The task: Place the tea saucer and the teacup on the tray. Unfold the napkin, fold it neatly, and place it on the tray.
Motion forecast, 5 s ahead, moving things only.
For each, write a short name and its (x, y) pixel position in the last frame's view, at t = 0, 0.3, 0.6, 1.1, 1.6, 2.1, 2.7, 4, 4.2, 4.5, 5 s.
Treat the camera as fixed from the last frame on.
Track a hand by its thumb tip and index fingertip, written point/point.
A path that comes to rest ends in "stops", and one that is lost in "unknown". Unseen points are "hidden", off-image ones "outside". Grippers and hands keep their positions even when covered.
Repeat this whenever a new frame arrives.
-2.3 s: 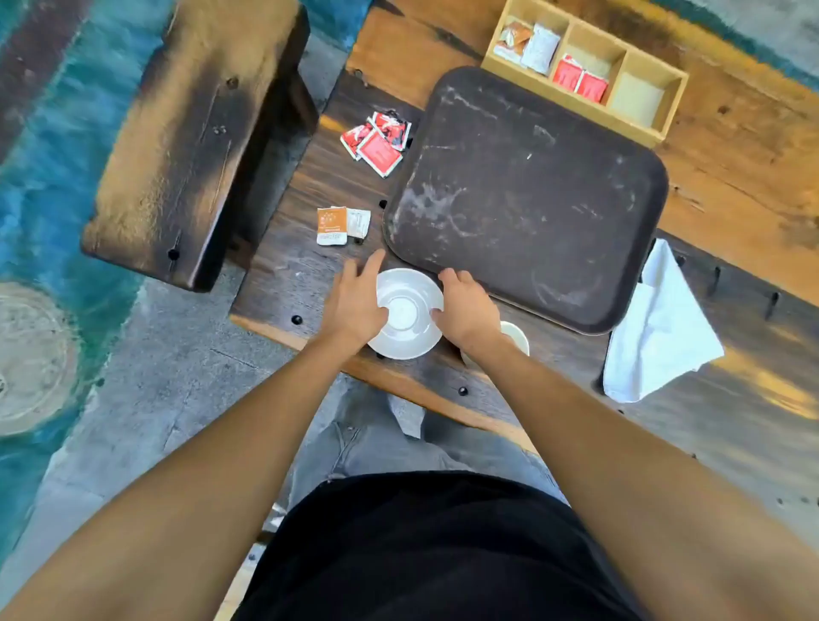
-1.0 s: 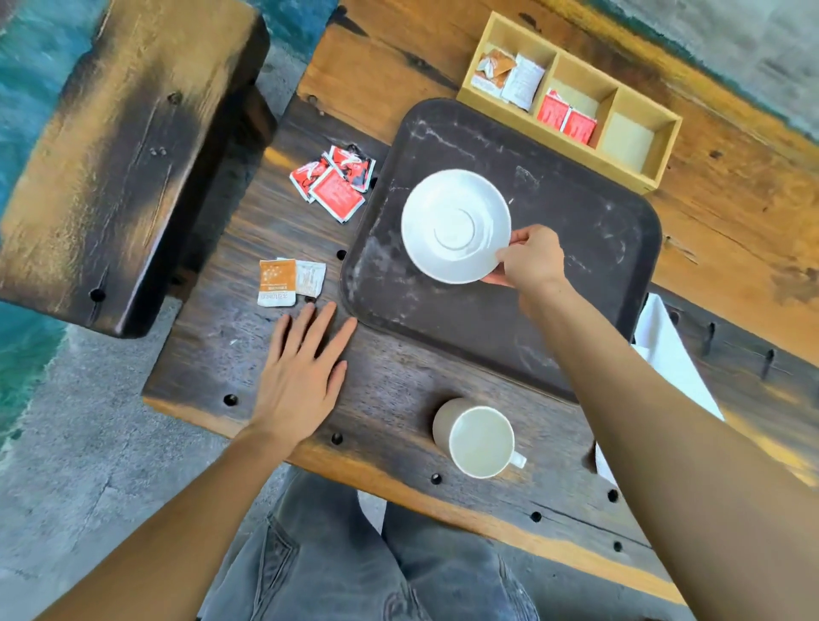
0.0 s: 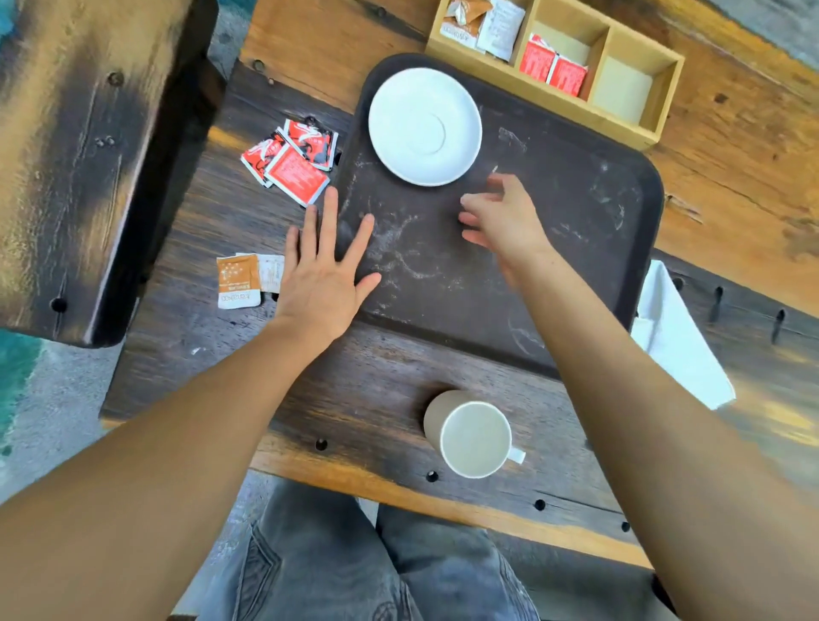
white teacup: (470, 434) (470, 434) (469, 434) (478, 362) (455, 129) (439, 97) stops
white cloth napkin: (678, 339) (678, 339) (678, 339) (678, 339) (678, 339) (678, 339) (678, 339) outside outside outside outside
left hand: (373, 268)/(360, 211) (373, 267)/(362, 210) (373, 267)/(363, 211) (376, 267)/(363, 208) (376, 265)/(361, 208) (377, 267)/(363, 207) (376, 267)/(363, 209) (799, 502)/outside outside outside outside
right hand: (466, 198)/(485, 179) (488, 383)/(490, 372) (489, 443)/(489, 432) (500, 383)/(493, 370) (464, 161)/(467, 164) (441, 116)/(458, 128) (522, 272)/(529, 271) outside outside outside outside

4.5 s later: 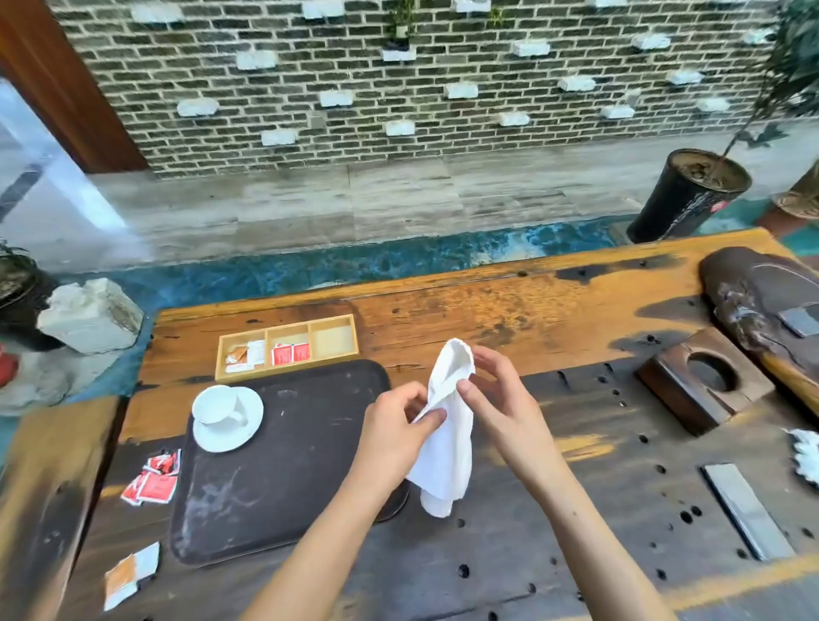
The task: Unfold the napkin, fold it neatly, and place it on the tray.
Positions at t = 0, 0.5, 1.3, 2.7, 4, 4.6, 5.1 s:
white cloth napkin: (444, 429) (323, 493) (195, 491) (236, 404) (316, 415) (307, 415) (298, 418)
left hand: (442, 414)/(433, 422) (379, 385)/(386, 384) (244, 396)/(244, 377) (167, 345)/(167, 336) (255, 511)/(251, 510) (258, 517)/(255, 519) (233, 508)/(234, 513)
right hand: (459, 382)/(465, 352) (373, 436)/(381, 382) (377, 341)/(396, 378) (438, 300)/(443, 298) (445, 451)/(457, 449) (424, 474)/(431, 470) (436, 462)/(445, 469)

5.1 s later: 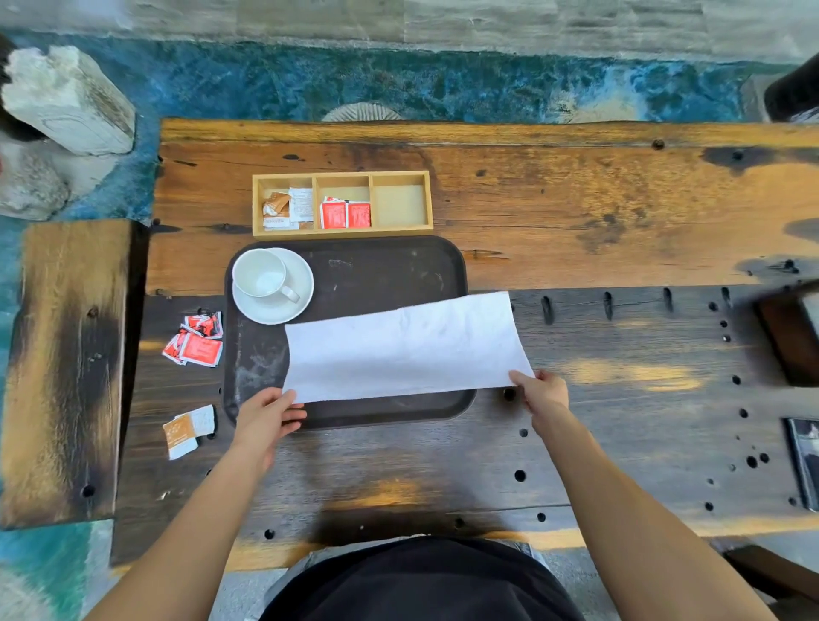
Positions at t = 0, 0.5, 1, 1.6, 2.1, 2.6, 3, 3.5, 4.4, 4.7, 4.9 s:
white cloth napkin: (403, 348) (396, 374) (393, 381) (373, 269) (450, 254) (478, 239) (471, 226) (417, 240) (395, 278) (387, 383) (386, 391)
left hand: (292, 393)/(294, 399) (334, 349)/(321, 361) (331, 318)/(315, 335) (276, 192)/(259, 195) (349, 254)/(336, 245) (399, 242)/(384, 231) (361, 215)/(345, 208) (327, 165)/(323, 95) (300, 305)/(302, 295) (323, 463)/(333, 462) (327, 451)/(336, 450)
right hand: (512, 375)/(520, 383) (423, 360)/(407, 339) (384, 303)/(391, 290) (484, 181)/(503, 178) (496, 141)/(505, 135) (543, 85)/(550, 81) (559, 78)/(571, 74) (535, 112)/(541, 105) (495, 285)/(497, 274) (464, 455)/(459, 454) (463, 446)/(459, 443)

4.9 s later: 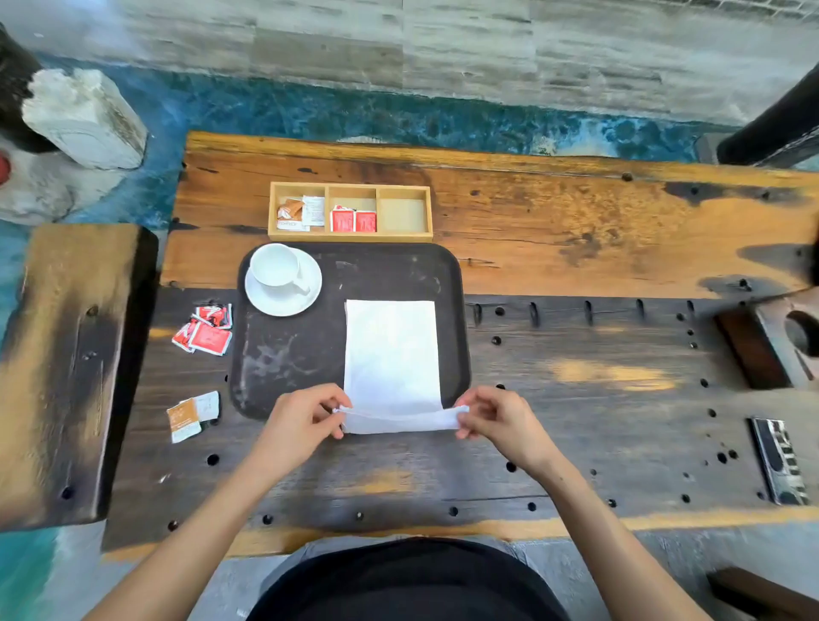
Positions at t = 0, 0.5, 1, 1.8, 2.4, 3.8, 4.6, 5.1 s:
white cloth napkin: (393, 366) (394, 341) (392, 350) (392, 387) (356, 379) (381, 341) (398, 329) (393, 318)
left hand: (337, 420)/(346, 417) (350, 301)/(342, 285) (347, 403)/(342, 396) (380, 418)/(377, 416) (347, 378)/(353, 359) (322, 347)/(323, 325) (366, 379)/(361, 378) (369, 325)/(366, 317)
right hand: (462, 418)/(459, 414) (445, 297)/(451, 287) (438, 396)/(440, 397) (401, 454)/(397, 453) (424, 387)/(404, 404) (439, 348)/(437, 314) (415, 283)/(413, 279) (436, 269)/(438, 272)

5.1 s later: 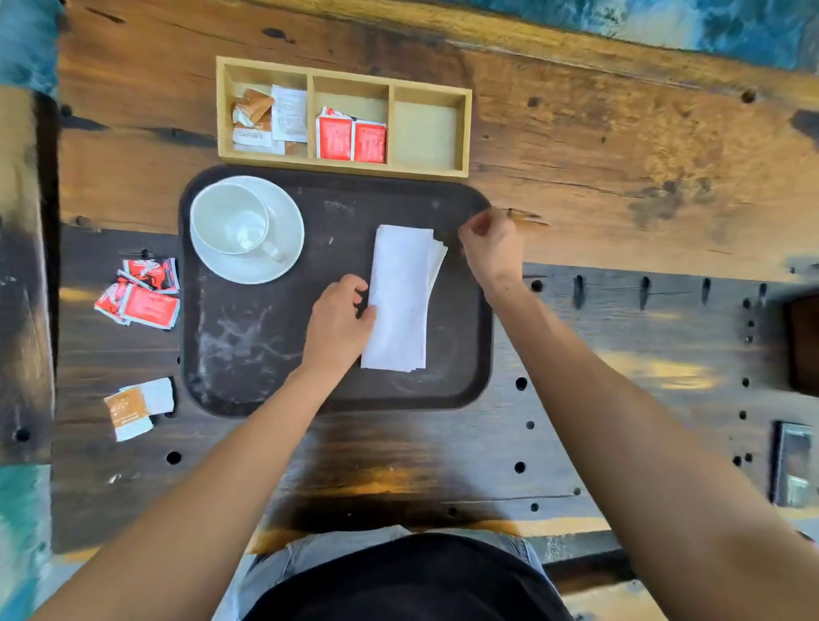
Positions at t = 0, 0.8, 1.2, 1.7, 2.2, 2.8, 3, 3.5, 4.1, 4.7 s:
white cloth napkin: (402, 297) (403, 313) (394, 322) (395, 309) (394, 316) (415, 316) (438, 325) (443, 342) (422, 323) (410, 323)
left hand: (368, 307)/(364, 292) (420, 245)/(442, 260) (416, 257)/(433, 272) (358, 259)/(352, 259) (346, 295)/(321, 275) (388, 294)/(388, 282) (410, 317)/(421, 308) (409, 341)/(408, 354) (411, 343)/(401, 301) (376, 327)/(377, 320)
right hand: (467, 231)/(467, 233) (401, 378)/(399, 381) (402, 373)/(418, 372) (462, 308)/(463, 308) (455, 336)/(453, 307) (435, 323)/(425, 325) (464, 301)/(427, 322) (452, 329)/(446, 325) (447, 313)/(451, 340) (439, 323)/(452, 313)

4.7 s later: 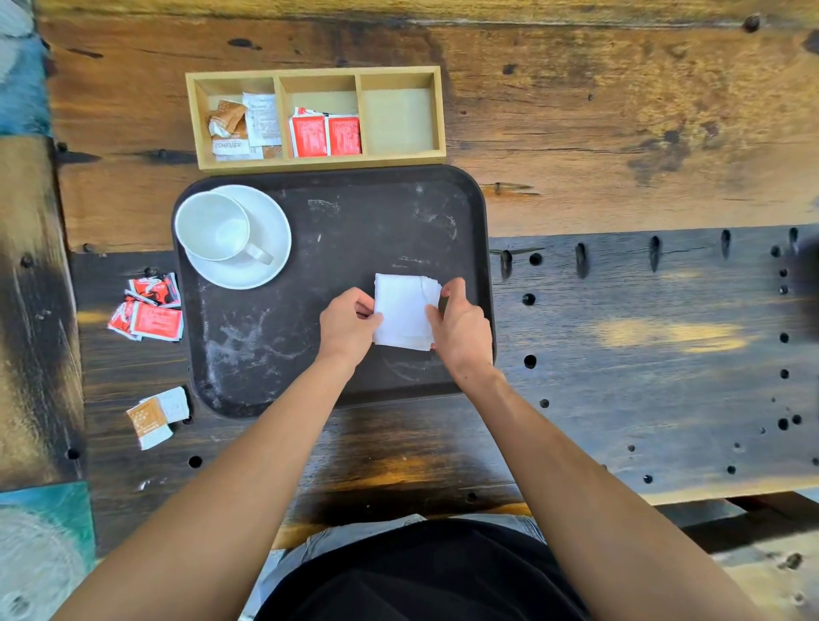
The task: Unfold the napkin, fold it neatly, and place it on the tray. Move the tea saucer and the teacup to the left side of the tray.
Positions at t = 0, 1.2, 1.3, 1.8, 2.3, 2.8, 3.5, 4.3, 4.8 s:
white saucer: (237, 237) (237, 237) (237, 237) (237, 237) (237, 237) (237, 237) (237, 237) (255, 250) (253, 254)
white teacup: (215, 227) (215, 227) (215, 227) (215, 227) (215, 227) (215, 227) (215, 227) (243, 238) (245, 238)
white cloth napkin: (406, 311) (421, 306) (420, 270) (405, 241) (418, 244) (407, 248) (405, 257) (429, 235) (429, 235)
left hand: (372, 318)/(372, 312) (402, 266)/(396, 283) (409, 266)/(396, 264) (377, 255)/(371, 240) (394, 235)/(394, 239) (380, 238)/(374, 242) (326, 289)/(319, 284) (252, 287)/(211, 254) (193, 327)/(174, 294)
right hand: (435, 308)/(448, 296) (441, 291)/(442, 277) (449, 281)/(450, 265) (444, 249)/(448, 225) (444, 240)/(453, 243) (426, 232)/(439, 219) (411, 226)/(414, 211) (289, 242)/(257, 205) (290, 254)/(274, 204)

